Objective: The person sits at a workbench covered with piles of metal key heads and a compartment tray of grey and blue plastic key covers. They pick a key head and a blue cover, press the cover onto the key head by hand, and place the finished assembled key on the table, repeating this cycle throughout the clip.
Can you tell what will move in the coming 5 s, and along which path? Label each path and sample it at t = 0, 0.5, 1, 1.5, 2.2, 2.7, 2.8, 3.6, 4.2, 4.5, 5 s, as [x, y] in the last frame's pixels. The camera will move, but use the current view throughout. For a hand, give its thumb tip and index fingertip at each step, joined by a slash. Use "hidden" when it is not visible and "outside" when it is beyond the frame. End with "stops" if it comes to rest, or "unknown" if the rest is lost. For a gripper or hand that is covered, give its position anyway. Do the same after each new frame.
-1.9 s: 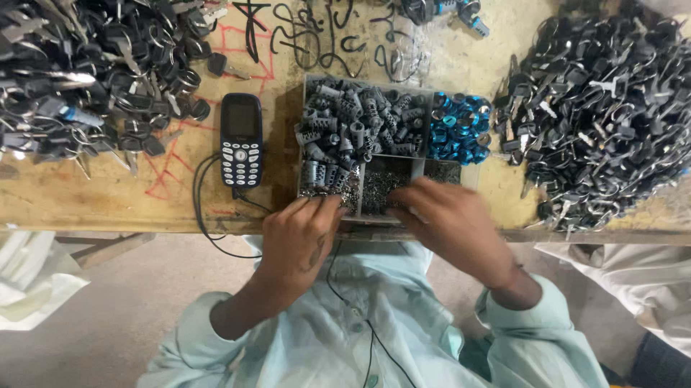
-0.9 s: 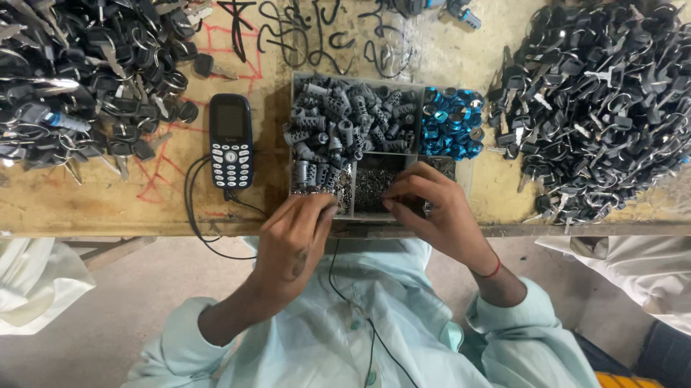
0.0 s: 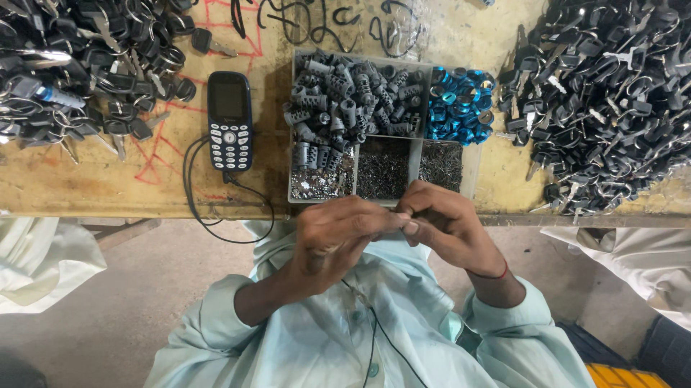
left hand: [380, 231]/[400, 216] [385, 216]/[386, 206] [386, 206]/[387, 201] [398, 212]/[401, 209] [394, 207]/[402, 204] [384, 214]/[387, 196] [386, 217]/[387, 206] [391, 212]/[398, 207] [395, 219]/[386, 215] [396, 219]/[386, 219] [407, 223]/[400, 196]
right hand: [407, 225]/[403, 218] [402, 218]/[415, 180] [446, 183]/[451, 177] [410, 213]/[419, 207] [406, 214]/[416, 206] [400, 209]/[401, 206] [398, 216]/[402, 205] [415, 139]/[417, 126] [404, 214]/[404, 193] [421, 210]/[401, 192] [412, 211]/[414, 172]

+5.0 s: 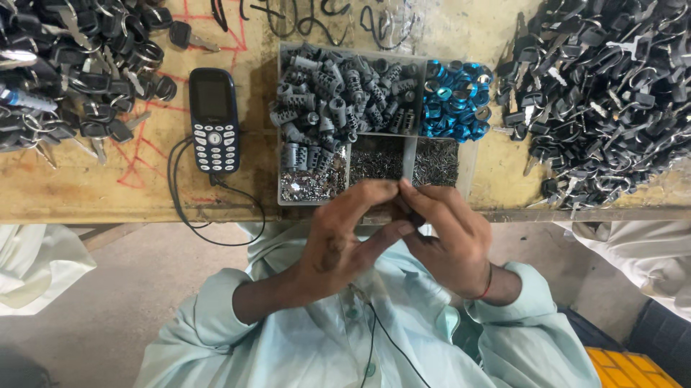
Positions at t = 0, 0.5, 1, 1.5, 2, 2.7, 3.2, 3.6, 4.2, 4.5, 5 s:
grey lock cylinder: [402, 209] [398, 208] [394, 207] [387, 209] [380, 212] [397, 219] [498, 132] stops
shiny blue cap: hidden [448, 111] [410, 206] [401, 208] [390, 210] [457, 167] [496, 141] stops
pair of black-headed keys on a ring: [519, 116] [519, 116] [519, 116] [519, 116] [524, 125] [506, 147] [496, 160] stops
left hand: [401, 226]/[394, 198] [380, 219]/[392, 208] [381, 231]/[392, 216] [380, 236]/[399, 211] [384, 212]/[391, 194] [380, 226]/[392, 210] [332, 196]/[334, 179] [330, 192]/[325, 193] [332, 200]/[330, 191] [322, 197]/[328, 185] [321, 199]/[332, 184]
right hand: [406, 211]/[408, 172] [442, 119]/[451, 111] [423, 219]/[414, 195] [406, 228]/[404, 199] [516, 121]/[524, 112] [419, 221]/[405, 188] [487, 173]/[507, 131] [381, 185]/[386, 173] [379, 188]/[382, 177] [393, 181]/[394, 171] [389, 181]/[390, 172]

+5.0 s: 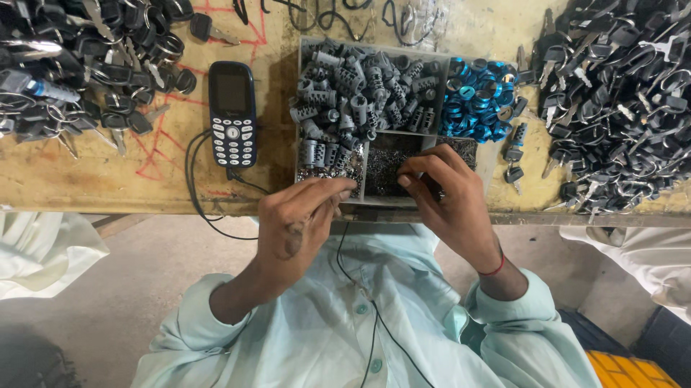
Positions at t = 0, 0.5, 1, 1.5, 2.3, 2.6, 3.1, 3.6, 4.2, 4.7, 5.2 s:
left hand: [337, 197]/[349, 181] [337, 194]/[348, 176] [395, 205]/[397, 190] [383, 230]/[406, 206] [398, 241]/[404, 235] [402, 235]/[405, 228] [394, 207]/[394, 199] [409, 211]/[413, 201] [402, 223]/[404, 212] [393, 222]/[397, 216] [386, 221]/[389, 217]
right hand: [405, 180]/[407, 171] [405, 182]/[407, 174] [411, 201]/[420, 193] [414, 205]/[422, 197] [412, 233]/[425, 226] [413, 219]/[418, 212] [444, 189]/[453, 178] [419, 222]/[426, 211] [414, 221]/[417, 217] [414, 216]/[412, 218] [416, 109]/[418, 91]

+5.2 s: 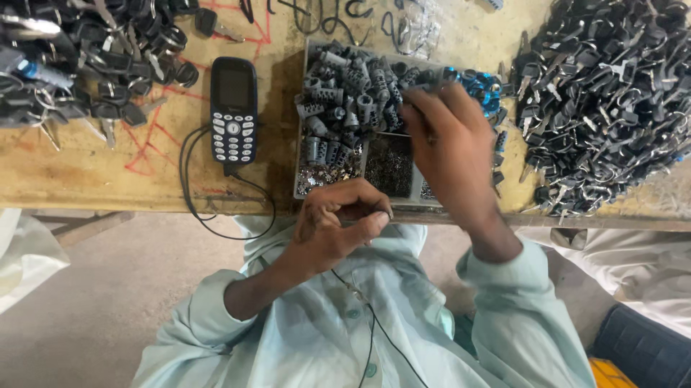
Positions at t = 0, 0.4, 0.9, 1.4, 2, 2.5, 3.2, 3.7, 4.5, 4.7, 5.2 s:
grey lock cylinder: [501, 141] [501, 141] [501, 141] [501, 141] [501, 141] [501, 141] [501, 141] [501, 141] [422, 162] [430, 186] [411, 194]
shiny blue cap: [499, 151] [499, 151] [499, 151] [499, 151] [499, 151] [499, 151] [499, 151] [499, 151] [429, 169] hidden hidden
pair of black-headed keys on a ring: [498, 169] [498, 169] [498, 169] [498, 169] [498, 169] [498, 169] [498, 169] [498, 169] [451, 193] [432, 207] [416, 216]
grey lock cylinder: [406, 110] [408, 203] [413, 213] [411, 216] [415, 216] [414, 212] [414, 206] [412, 214] [409, 226] hidden hidden
shiny blue cap: hidden hidden hidden hidden hidden [472, 105] [425, 208] [415, 213] [421, 226] hidden hidden
left hand: [383, 219]/[386, 215] [392, 211]/[394, 209] [400, 222]/[395, 218] [400, 230]/[391, 227] [409, 222]/[409, 204] [399, 226]/[406, 218] [402, 225]/[404, 222] [397, 231]/[417, 204] [415, 233]/[423, 209] [402, 229]/[413, 204] [407, 229]/[408, 209]
right hand: [411, 113]/[414, 96] [417, 204]/[407, 184] [412, 205]/[420, 194] [426, 216]/[409, 202] [405, 229]/[413, 197] [478, 111]/[484, 103] [432, 217]/[425, 203] [403, 225]/[408, 199] [449, 220]/[488, 206] [420, 218]/[456, 211] [404, 235]/[430, 205]

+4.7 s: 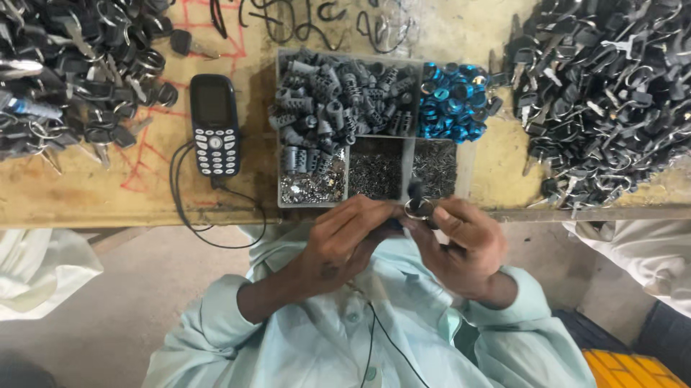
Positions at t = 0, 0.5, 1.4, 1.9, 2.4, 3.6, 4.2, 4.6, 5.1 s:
grey lock cylinder: [415, 188] [397, 197] hidden hidden hidden hidden hidden hidden hidden
pair of black-headed keys on a ring: [419, 209] [404, 219] hidden hidden hidden hidden hidden hidden hidden
left hand: [391, 233]/[397, 208] [393, 233]/[390, 213] [225, 189]/[228, 167] [204, 186]/[224, 137] [211, 175]/[222, 139] [321, 203]/[318, 192] [326, 198]/[326, 186] [343, 202]/[342, 183] [375, 202]/[382, 185]
right hand: [411, 219]/[444, 212] [396, 238]/[417, 207] [392, 198]/[389, 188] [386, 198]/[382, 189] [385, 203]/[382, 192] [387, 181]/[390, 172] [397, 175]/[397, 166] [394, 181]/[393, 177] [400, 193]/[391, 194]

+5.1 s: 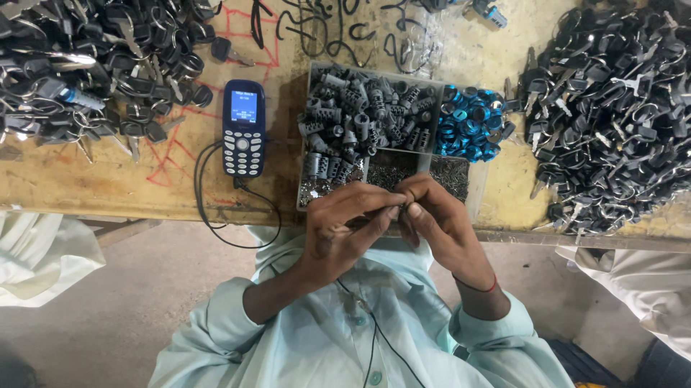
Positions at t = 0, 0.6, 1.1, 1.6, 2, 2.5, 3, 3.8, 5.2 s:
left hand: [390, 212]/[399, 196] [392, 231]/[394, 215] [392, 226]/[396, 210] [398, 228]/[401, 222] [396, 218]/[398, 212] [402, 225]/[404, 215] [402, 234]/[403, 225] [383, 247]/[387, 238] [394, 227]/[387, 228]
right hand: [414, 206]/[404, 206] [409, 222]/[417, 212] [407, 223]/[414, 210] [410, 216]/[406, 196] [445, 200]/[455, 191] [443, 214]/[448, 206] [412, 233]/[420, 227] [404, 249]/[403, 234] [420, 225]/[405, 210]

